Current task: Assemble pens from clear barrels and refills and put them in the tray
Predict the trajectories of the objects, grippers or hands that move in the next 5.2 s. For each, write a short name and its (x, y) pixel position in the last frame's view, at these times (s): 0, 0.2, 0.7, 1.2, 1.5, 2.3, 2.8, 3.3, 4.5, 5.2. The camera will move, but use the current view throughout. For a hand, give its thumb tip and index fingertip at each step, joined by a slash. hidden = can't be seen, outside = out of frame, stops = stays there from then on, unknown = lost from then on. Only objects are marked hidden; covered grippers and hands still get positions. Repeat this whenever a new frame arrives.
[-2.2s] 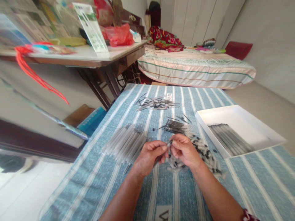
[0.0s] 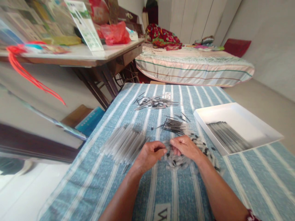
clear pen barrel: (164, 148) (164, 148) (164, 148) (165, 148) (165, 148) (161, 145) (154, 142) (151, 140) stops
small clear and black pen tip: (169, 144) (169, 144) (169, 144) hidden hidden (166, 142) (159, 132) (149, 128) (136, 134) hidden
clear pen cap: hidden hidden hidden hidden hidden hidden hidden (165, 146) (168, 141) (165, 142)
left hand: (167, 151)/(167, 153) (167, 151)/(168, 153) (167, 151)/(167, 154) (167, 152)/(167, 153) (167, 152)/(166, 152) (165, 147)/(165, 149) (158, 139)/(157, 140) (153, 135)/(151, 136) (146, 133)/(143, 134) (150, 136)/(148, 137)
right hand: (169, 142)/(174, 152) (167, 146)/(173, 153) (169, 143)/(173, 151) (168, 146)/(172, 150) (168, 144)/(173, 150) (166, 143)/(168, 144) (168, 143)/(170, 144) (164, 149)/(166, 147) (171, 143)/(173, 142) (163, 145)/(165, 143)

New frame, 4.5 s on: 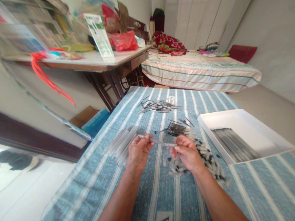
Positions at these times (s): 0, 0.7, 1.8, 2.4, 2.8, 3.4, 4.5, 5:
clear pen barrel: (154, 141) (156, 142) (157, 143) (174, 133) (226, 137) (224, 138) (228, 142) hidden
clear pen cap: (172, 145) (169, 146) (166, 147) hidden hidden hidden hidden hidden
left hand: (150, 136)/(147, 137) (154, 139)/(152, 141) (155, 139)/(152, 142) (162, 138)/(163, 141) (168, 143)/(167, 148) (169, 143)/(166, 149) (173, 147)/(170, 150) (172, 148)/(169, 152)
right hand: (175, 147)/(177, 146) (167, 149)/(169, 147) (166, 151)/(166, 150) (180, 140)/(182, 144) (230, 141)/(229, 143) (229, 143)/(228, 145) (239, 147)/(237, 148) (246, 149)/(243, 149)

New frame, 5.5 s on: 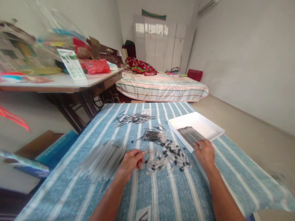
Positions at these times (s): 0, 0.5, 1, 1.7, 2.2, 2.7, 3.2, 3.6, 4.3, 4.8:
clear pen barrel: hidden hidden hidden hidden (122, 155) (133, 151) (134, 151) (134, 152) (132, 152) (139, 151)
thin black ink refill: hidden hidden hidden hidden (143, 142) (146, 134) (144, 137) (139, 142) hidden hidden
small clear and black pen tip: hidden hidden hidden hidden hidden hidden hidden hidden (144, 160) (145, 144)
left hand: (146, 153)/(145, 156) (142, 152)/(142, 156) (140, 152)/(140, 155) (124, 157)/(125, 159) (128, 162)/(129, 164) (135, 151)/(136, 151) (137, 152)/(138, 152) (139, 152)/(138, 152) (136, 148)/(133, 149) (142, 153)/(141, 154)
right hand: (196, 143)/(195, 145) (176, 150)/(175, 151) (162, 147)/(162, 151) (146, 149)/(141, 147) (144, 148)/(143, 149) (154, 126)/(153, 129) (151, 128)/(150, 132) (140, 142)/(138, 142) (148, 162)/(147, 164) (146, 144)/(147, 143)

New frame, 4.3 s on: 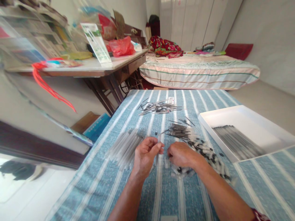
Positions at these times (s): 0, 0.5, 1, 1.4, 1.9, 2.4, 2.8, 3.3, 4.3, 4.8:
clear pen barrel: (158, 147) (165, 148) (166, 150) stops
small clear and black pen tip: (169, 155) (172, 141) (172, 144) (173, 146) (172, 146) (172, 147) hidden hidden hidden hidden
left hand: (161, 144)/(159, 144) (169, 151)/(166, 150) (170, 153)/(168, 154) (170, 155)/(168, 155) (170, 155)/(169, 156) (171, 156)/(169, 156) (170, 156)/(168, 155) (169, 156)/(167, 155) (170, 156)/(167, 155) (170, 156)/(168, 157)
right hand: (173, 158)/(172, 159) (174, 141)/(175, 140) (174, 144)/(173, 144) (175, 146)/(174, 147) (174, 148)/(174, 149) (172, 149)/(174, 150) (169, 143)/(178, 153) (168, 147)/(173, 149) (169, 147)/(175, 151) (170, 146)/(177, 151)

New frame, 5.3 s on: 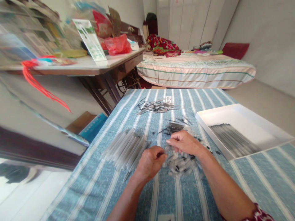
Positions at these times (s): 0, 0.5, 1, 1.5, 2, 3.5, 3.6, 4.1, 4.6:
clear pen barrel: (163, 150) (157, 146) (155, 147) (150, 143) (146, 141) (144, 143) (144, 144) (148, 142) (222, 127)
small clear and black pen tip: hidden (155, 135) (152, 134) (140, 135) hidden hidden hidden hidden hidden
clear pen cap: hidden hidden hidden (167, 147) (167, 142) (160, 142) (159, 142) (164, 141) hidden
left hand: (166, 155)/(164, 161) (161, 145)/(160, 151) (159, 142)/(158, 149) (154, 141)/(151, 139) (147, 138)/(143, 139) (148, 140)/(146, 143) (148, 141)/(146, 144) (154, 139)/(152, 141) (162, 142)/(161, 141)
right hand: (167, 142)/(175, 148) (180, 137)/(180, 139) (176, 140)/(177, 141) (170, 150)/(169, 149) (166, 146)/(165, 144) (159, 145)/(159, 143) (159, 145)/(158, 144) (161, 144)/(161, 145) (210, 125)/(208, 126)

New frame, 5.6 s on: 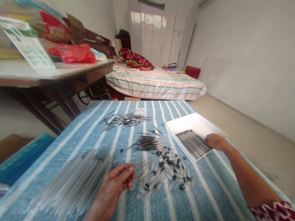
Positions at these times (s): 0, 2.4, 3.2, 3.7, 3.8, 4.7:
left hand: (135, 168)/(136, 169) (112, 180)/(114, 178) (112, 182)/(117, 181) (113, 179)/(116, 178) (113, 178)/(116, 177) (113, 172)/(115, 171)

